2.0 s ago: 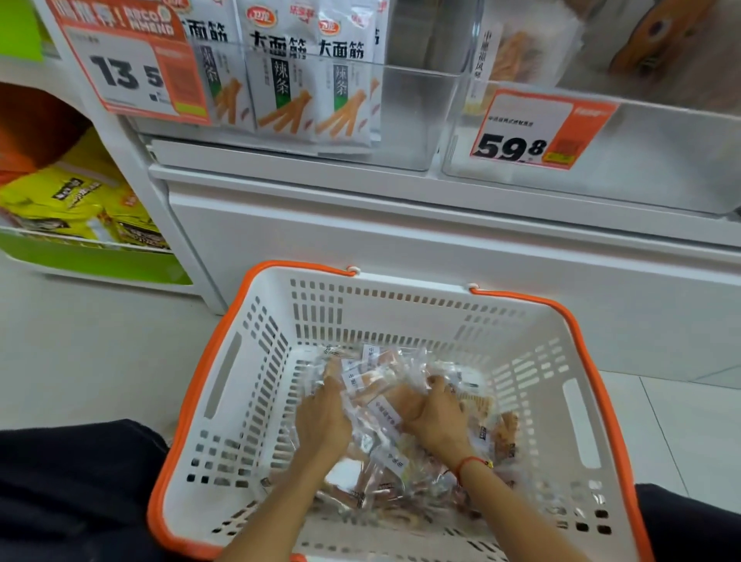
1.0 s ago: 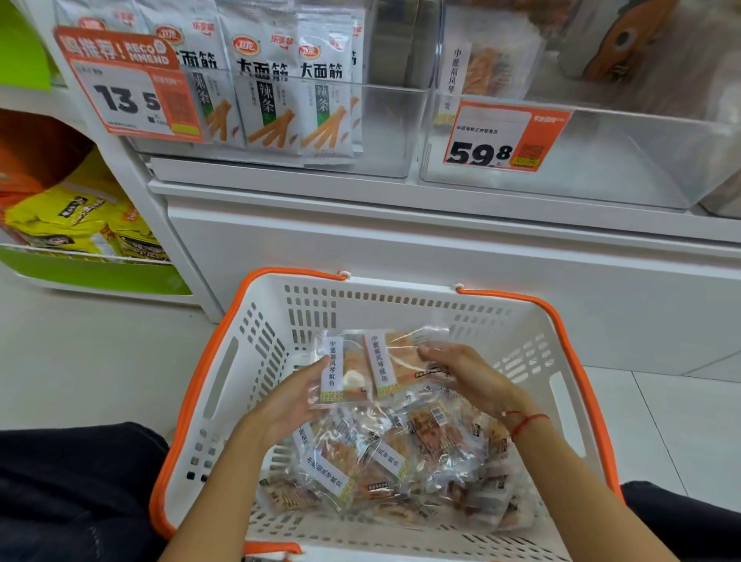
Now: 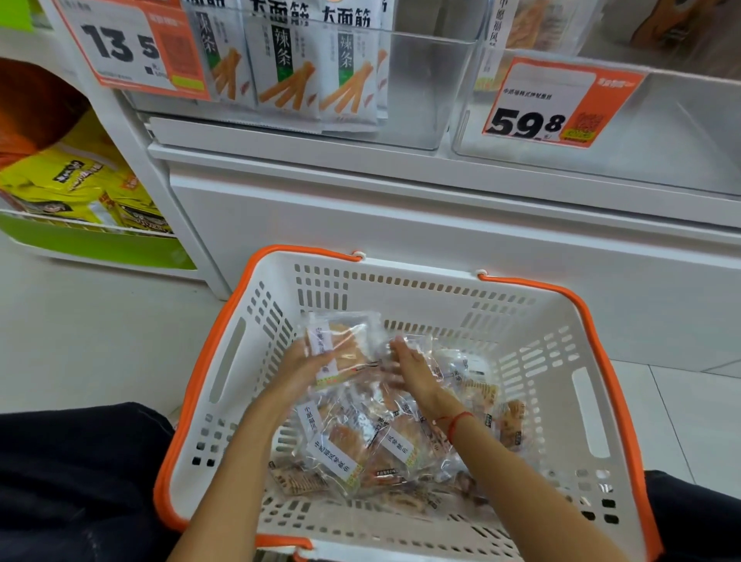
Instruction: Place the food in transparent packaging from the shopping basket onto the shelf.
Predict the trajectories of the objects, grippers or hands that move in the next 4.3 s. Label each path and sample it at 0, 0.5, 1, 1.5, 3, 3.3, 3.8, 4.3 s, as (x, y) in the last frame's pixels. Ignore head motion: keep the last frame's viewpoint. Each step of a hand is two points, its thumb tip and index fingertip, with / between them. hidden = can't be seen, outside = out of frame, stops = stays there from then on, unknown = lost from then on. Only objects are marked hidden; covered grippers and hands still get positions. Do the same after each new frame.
clear squid snack packet: (340, 350) (310, 342) (343, 352) hidden hidden hidden hidden hidden
clear squid snack packet: (345, 346) (313, 339) (347, 349) hidden hidden hidden hidden hidden
clear squid snack packet: hidden (376, 377) (396, 336) (372, 343) outside (574, 39) (527, 64) (529, 58)
left hand: (336, 351)/(329, 341) (294, 340)/(289, 326) (340, 339)/(343, 337) (328, 321)/(353, 327) outside (570, 18)/outside outside (504, 41)/(507, 47)
right hand: (391, 340)/(375, 351) (374, 420)/(372, 416) (414, 337)/(408, 323) (391, 341)/(394, 326) outside (594, 51)/(628, 30) (541, 67)/(573, 66) (569, 74)/(557, 81)

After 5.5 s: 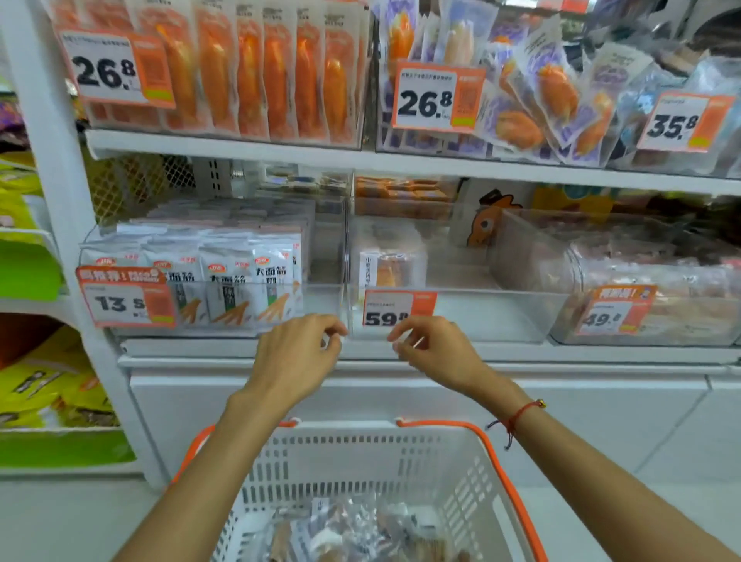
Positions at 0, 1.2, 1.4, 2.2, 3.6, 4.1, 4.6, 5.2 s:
clear squid snack packet: hidden outside outside (344, 529) (304, 532) (303, 526) (334, 495) (366, 376)
clear squid snack packet: hidden hidden (320, 560) (331, 536) hidden hidden hidden hidden
left hand: (338, 330)/(350, 327) outside/(286, 561) outside/(293, 559) (317, 511)/(336, 519) (272, 533)/(287, 528) (281, 509)/(308, 517) (308, 475)/(303, 466) (343, 381)/(344, 352)
right hand: (395, 344)/(389, 342) outside/(355, 536) (383, 561)/(377, 549) (355, 518)/(362, 502) (329, 486)/(318, 468) (324, 559)/(291, 526) (342, 496)/(350, 476) (390, 372)/(372, 352)

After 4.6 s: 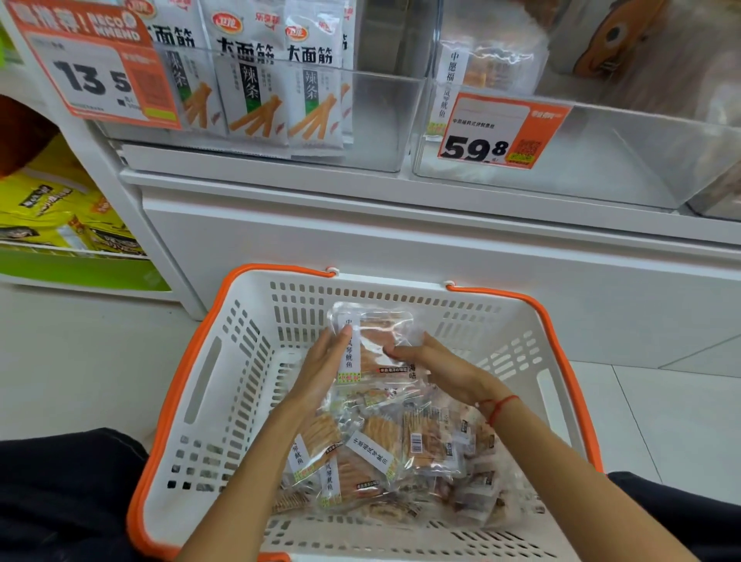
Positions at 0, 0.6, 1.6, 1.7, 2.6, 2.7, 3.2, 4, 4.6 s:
clear squid snack packet: (375, 344) (441, 221) (490, 83) (488, 91) (487, 87) (488, 86) (485, 108) stops
clear squid snack packet: (313, 444) hidden hidden hidden hidden hidden hidden (312, 434) (316, 422)
clear squid snack packet: hidden hidden hidden hidden hidden hidden hidden (370, 365) (384, 393)
left hand: (352, 324)/(344, 314) (415, 221)/(427, 178) (471, 66)/(461, 18) (457, 73)/(450, 32) (449, 62)/(467, 7) (449, 53)/(468, 5) (470, 20)/outside (298, 422)/(277, 412) (309, 409)/(292, 400)
right hand: (385, 347)/(391, 328) (483, 216)/(460, 186) (540, 90)/(547, 96) (526, 105)/(536, 103) (517, 97)/(532, 74) (516, 96)/(535, 68) (545, 51)/(547, 43) (378, 391)/(374, 354) (385, 420)/(401, 387)

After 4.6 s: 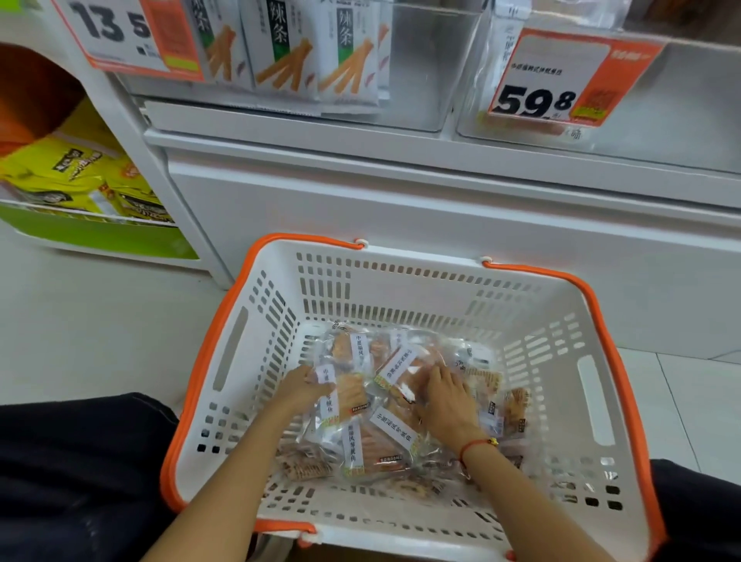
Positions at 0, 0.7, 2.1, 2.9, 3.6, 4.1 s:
clear squid snack packet: (342, 397) (347, 347) (341, 344) (333, 344) (357, 344) hidden
clear squid snack packet: (410, 371) (436, 349) (343, 337) (335, 340) (360, 341) hidden
clear squid snack packet: hidden hidden (426, 366) (410, 379) (412, 349) (392, 330)
left hand: (334, 383)/(317, 374) (318, 331)/(330, 338) (328, 338)/(332, 336) (318, 341)/(325, 337) (357, 339)/(371, 329) (389, 320)/(380, 312)
right hand: (410, 399)/(428, 366) (454, 346)/(453, 350) (407, 422)/(406, 375) (419, 379)/(428, 352) (423, 335)/(419, 316) (404, 312)/(437, 284)

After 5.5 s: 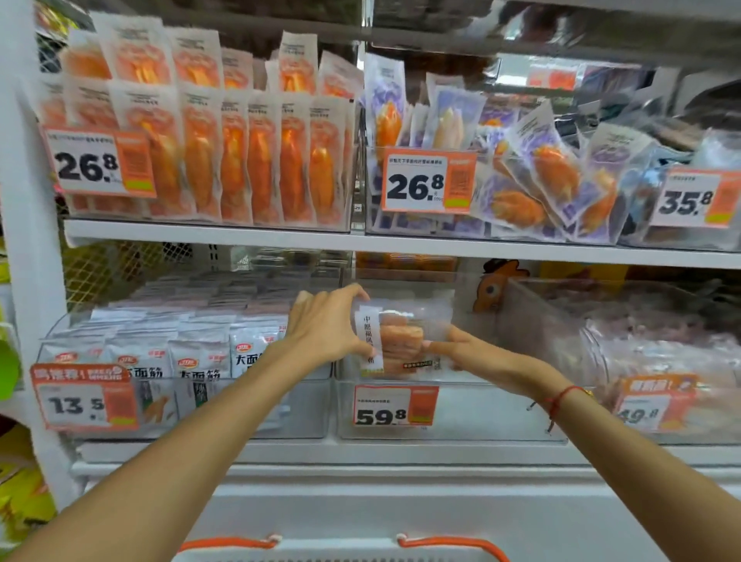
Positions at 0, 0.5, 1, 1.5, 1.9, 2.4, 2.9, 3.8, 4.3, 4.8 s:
clear squid snack packet: (401, 338) (407, 364) (400, 360) (397, 355) (390, 357) (386, 362) (394, 384) stops
left hand: (386, 348)/(369, 291) (386, 367)/(366, 347) (373, 373)/(363, 348) (370, 366)/(373, 332) (364, 358)/(369, 333) (349, 356)/(362, 340) (350, 353)/(362, 333) outside outside outside
right hand: (419, 343)/(408, 321) (430, 383)/(424, 385) (422, 380)/(429, 379) (421, 380)/(419, 356) (417, 367)/(401, 314) (404, 375)/(398, 342) (398, 362)/(385, 355) outside outside outside

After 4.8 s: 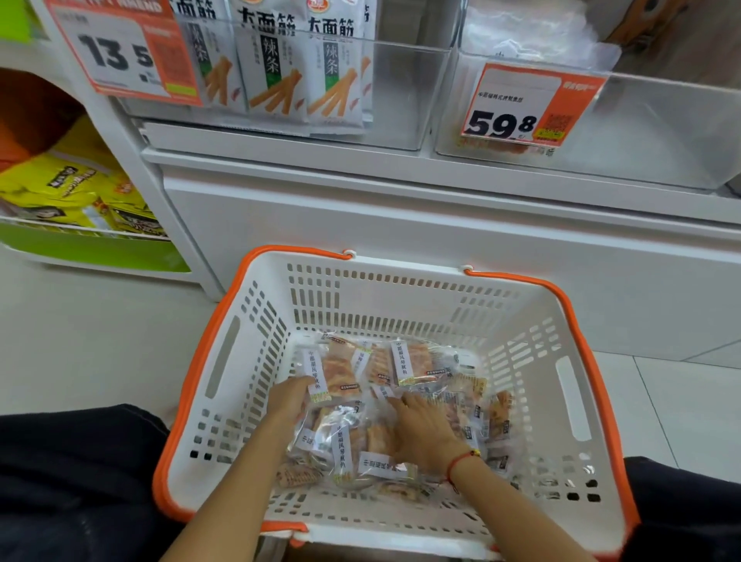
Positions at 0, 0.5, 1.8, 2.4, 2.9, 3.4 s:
clear squid snack packet: (332, 374) (336, 357) (332, 348) (345, 364) hidden hidden
clear squid snack packet: (386, 446) (402, 391) (330, 341) (344, 360) (354, 355) (394, 306)
left hand: (313, 383)/(312, 389) (318, 370)/(312, 354) (315, 339)/(296, 332) (325, 359)/(330, 355) (339, 334)/(356, 348) (379, 279)/(358, 266)
right hand: (390, 451)/(389, 396) (419, 361)/(422, 362) (398, 392)/(414, 367) (425, 333)/(408, 310) (392, 381)/(356, 352) (404, 307)/(416, 288)

